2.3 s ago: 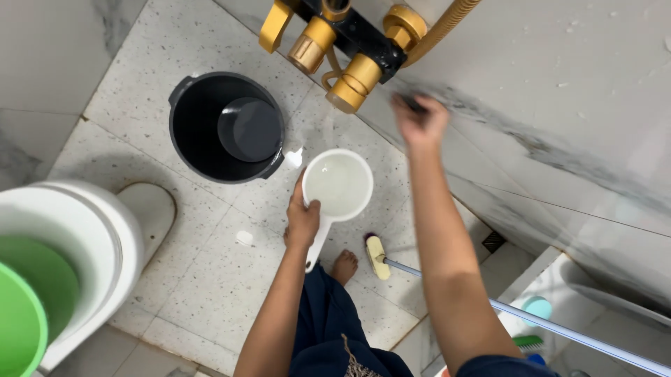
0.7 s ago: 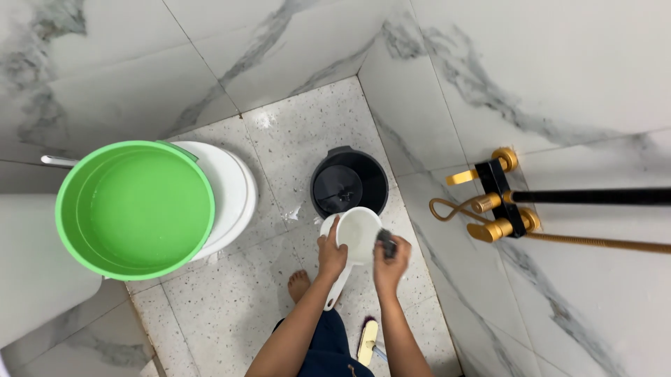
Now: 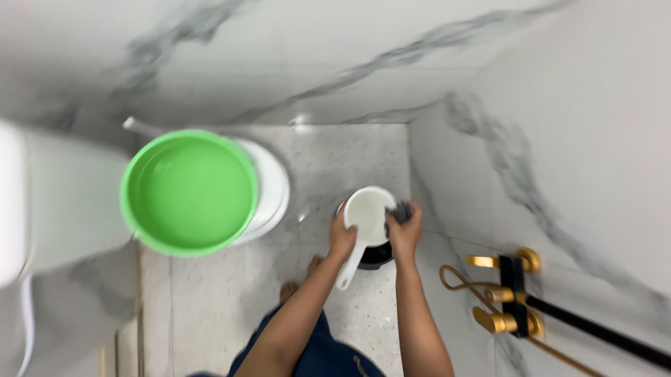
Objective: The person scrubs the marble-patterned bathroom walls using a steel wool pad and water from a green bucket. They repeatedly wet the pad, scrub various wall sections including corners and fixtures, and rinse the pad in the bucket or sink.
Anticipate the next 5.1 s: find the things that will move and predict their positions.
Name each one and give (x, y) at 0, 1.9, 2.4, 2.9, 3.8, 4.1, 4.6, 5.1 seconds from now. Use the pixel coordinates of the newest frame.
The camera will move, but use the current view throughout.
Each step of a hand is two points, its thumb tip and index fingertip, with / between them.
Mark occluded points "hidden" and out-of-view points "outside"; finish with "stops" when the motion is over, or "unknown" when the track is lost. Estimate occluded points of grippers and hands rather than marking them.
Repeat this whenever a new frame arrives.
gray steel wool pad: (399, 215) (214, 147) hidden hidden (209, 112) (223, 187) (178, 135) outside
white plastic water dipper: (369, 217) (183, 185) stops
left hand: (351, 229)/(345, 201) (187, 140)/(197, 135) outside (210, 105)/(208, 99) (229, 180)/(234, 177) (217, 191)/(227, 193) (150, 140)/(157, 134) outside
right hand: (385, 215)/(403, 202) (218, 149)/(214, 135) unknown

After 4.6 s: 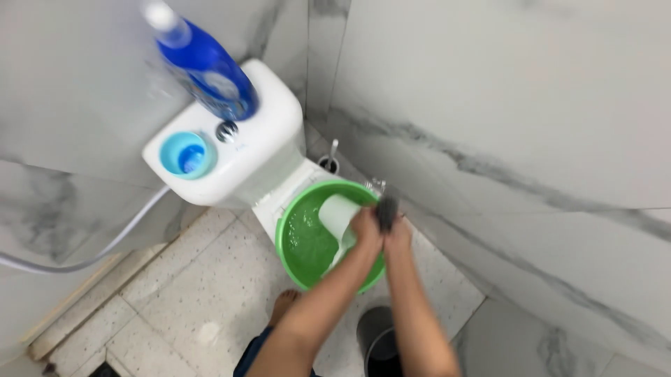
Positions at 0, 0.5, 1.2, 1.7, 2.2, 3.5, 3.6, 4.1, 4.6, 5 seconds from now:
gray steel wool pad: (387, 212) (460, 79) (319, 248) (353, 66) hidden outside outside outside hidden hidden
left hand: (368, 199)/(375, 198) (335, 85)/(340, 98) (304, 234)/(305, 239) (317, 121)/(312, 122) outside outside (26, 118)/outside unknown
right hand: (400, 202)/(391, 192) (479, 74)/(463, 63) (318, 244)/(315, 241) (365, 73)/(341, 62) unknown

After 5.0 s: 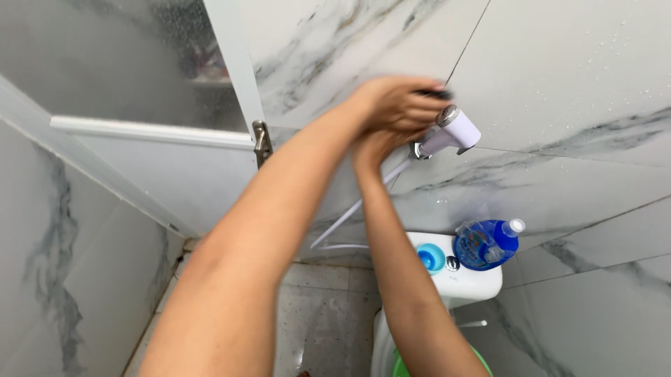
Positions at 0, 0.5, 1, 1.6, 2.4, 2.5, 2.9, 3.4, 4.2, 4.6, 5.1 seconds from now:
gray steel wool pad: (433, 98) (412, 113) (292, 37) (379, 154) outside outside outside (600, 107) (659, 131) hidden hidden
left hand: (401, 122)/(436, 122) (378, 135)/(415, 134) (290, 87)/(294, 62) (347, 177)/(384, 176) (325, 9)/outside (356, 43)/outside outside (547, 152)/(610, 110) (623, 154)/outside (607, 192)/(659, 194) (626, 188)/outside
right hand: (366, 101)/(416, 90) (352, 111)/(397, 108) (296, 98)/(291, 57) (340, 171)/(368, 156) (309, 21)/outside (327, 34)/outside outside (538, 150)/(607, 109) (597, 148)/(662, 132) (615, 182)/(649, 179) (634, 175)/outside

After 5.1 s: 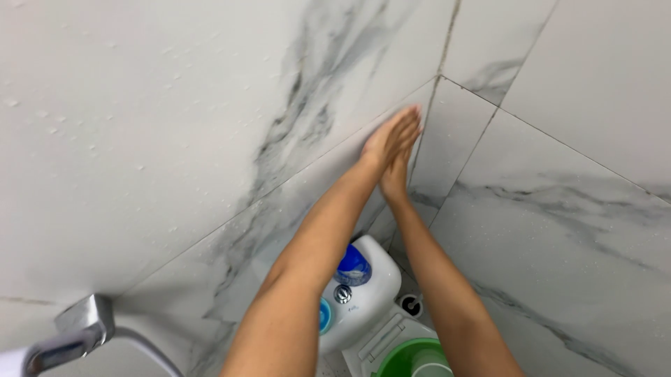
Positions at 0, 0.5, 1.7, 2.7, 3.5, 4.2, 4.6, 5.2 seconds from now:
gray steel wool pad: hidden hidden hidden (357, 147) (372, 209) (357, 274) (348, 300) (293, 304)
blue detergent bottle: (352, 266) (352, 266) (352, 266) (352, 266) (349, 272) (325, 260) (322, 270) (322, 270)
light blue plastic cup: (324, 315) (324, 315) (324, 315) (324, 315) (324, 315) (324, 315) (314, 323) (258, 366)
left hand: (386, 156)/(423, 127) (314, 211)/(349, 190) (334, 206)/(354, 178) (340, 178)/(360, 148) (335, 270)/(346, 254) (323, 271)/(307, 242) (323, 342)/(292, 305) outside/(231, 350)
right hand: (381, 143)/(408, 121) (309, 185)/(345, 179) (315, 200)/(338, 177) (328, 182)/(359, 152) (366, 215)/(379, 195) (347, 293)/(346, 271) (344, 322)/(343, 299) (280, 339)/(284, 309)

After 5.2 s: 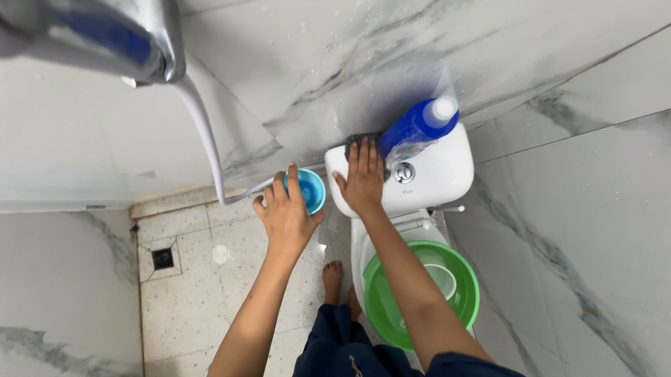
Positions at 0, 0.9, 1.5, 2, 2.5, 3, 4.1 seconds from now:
gray steel wool pad: (365, 150) (438, 177) (424, 188) (448, 173) (406, 274) (418, 256) (401, 230)
white plastic water dipper: (439, 281) (439, 281) (439, 281) (439, 281) (438, 276) (439, 271) (501, 216)
light blue plastic cup: (305, 192) (361, 165) stops
left hand: (322, 214)/(293, 165) (407, 203)/(414, 182) (371, 230)/(356, 206) (365, 254)/(357, 230) (413, 287)/(407, 269) (405, 267)/(413, 250) (388, 237)/(389, 227)
right hand: (336, 178)/(353, 150) (424, 195)/(432, 173) (393, 207)/(410, 186) (445, 186)/(452, 173) (437, 293)/(428, 285) (433, 302)/(429, 305) (497, 252)/(493, 247)

